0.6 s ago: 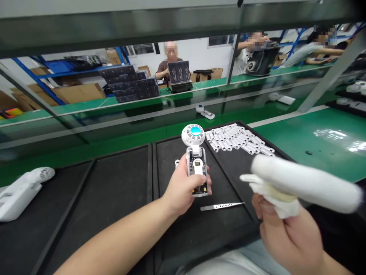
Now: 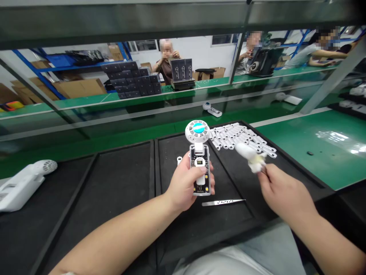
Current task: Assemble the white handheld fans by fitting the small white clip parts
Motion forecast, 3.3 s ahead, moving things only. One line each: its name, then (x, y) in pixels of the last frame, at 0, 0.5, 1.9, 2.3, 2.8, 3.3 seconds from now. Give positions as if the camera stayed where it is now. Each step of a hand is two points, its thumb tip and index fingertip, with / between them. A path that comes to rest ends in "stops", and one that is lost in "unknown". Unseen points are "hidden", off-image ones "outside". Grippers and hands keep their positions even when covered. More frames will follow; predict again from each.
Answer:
white handheld fan with blue center: (200, 157) (206, 162) (227, 168) (228, 168) (226, 170) (224, 171)
metal tweezers: (223, 202) hidden (227, 189) (228, 190) (227, 189) hidden
small white clip: (200, 169) (205, 183) hidden hidden hidden hidden
left hand: (208, 168)/(203, 161) (212, 168)/(211, 166) (222, 192)/(227, 174) (222, 192)/(227, 176) (222, 192)/(226, 177) (221, 191)/(223, 180)
right hand: (259, 175)/(265, 183) (218, 206)/(213, 203) (260, 200)/(255, 204) (262, 202)/(255, 206) (259, 202)/(250, 203) (246, 199)/(243, 200)

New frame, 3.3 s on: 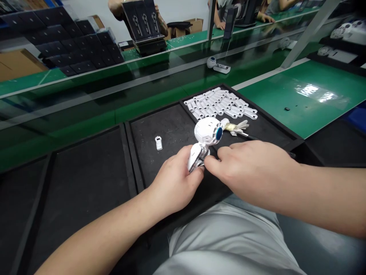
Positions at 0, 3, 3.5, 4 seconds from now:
white handheld fan with blue center: (203, 145) hidden hidden (131, 147)
small white clip: hidden (252, 116) (249, 133) (245, 148)
right hand: (226, 169)/(223, 171) (261, 116)/(252, 108) (255, 132)/(244, 122) (247, 149)/(242, 139)

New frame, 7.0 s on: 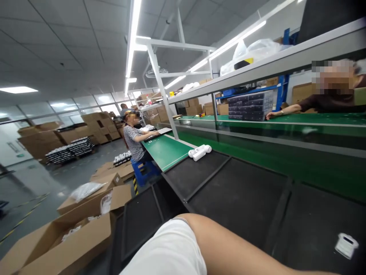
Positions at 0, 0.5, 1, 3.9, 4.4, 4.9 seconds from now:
white handheld fan with blue center: hidden hidden outside (254, 148) stops
white handheld fan with blue center: (202, 151) (202, 151) (202, 151) (215, 148) (223, 153) outside

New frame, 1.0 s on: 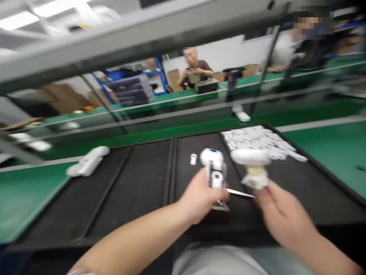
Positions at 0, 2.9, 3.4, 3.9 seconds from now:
white handheld fan with blue center: (215, 176) (149, 135) stops
white handheld fan with blue center: (95, 157) (110, 153) (121, 154) (204, 151)
left hand: (237, 197)/(223, 180) (119, 154)/(115, 154) (119, 151)/(125, 155) (212, 183)/(206, 151)

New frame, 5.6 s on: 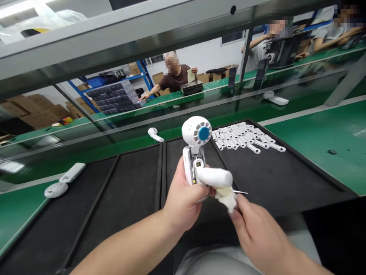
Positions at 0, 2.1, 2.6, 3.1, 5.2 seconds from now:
white handheld fan with blue center: (196, 151) (127, 146) stops
white handheld fan with blue center: (65, 180) (64, 173) (130, 179) (168, 161) (192, 162)
white-wrapped hammer with black handle: (225, 195) (225, 173) (225, 173) (225, 173) (216, 178)
small white clip: hidden hidden hidden (218, 193) (190, 175)
left hand: (209, 191)/(201, 166) (62, 162)/(27, 163) (133, 187)/(128, 184) (177, 186)/(170, 169) (202, 193)/(194, 174)

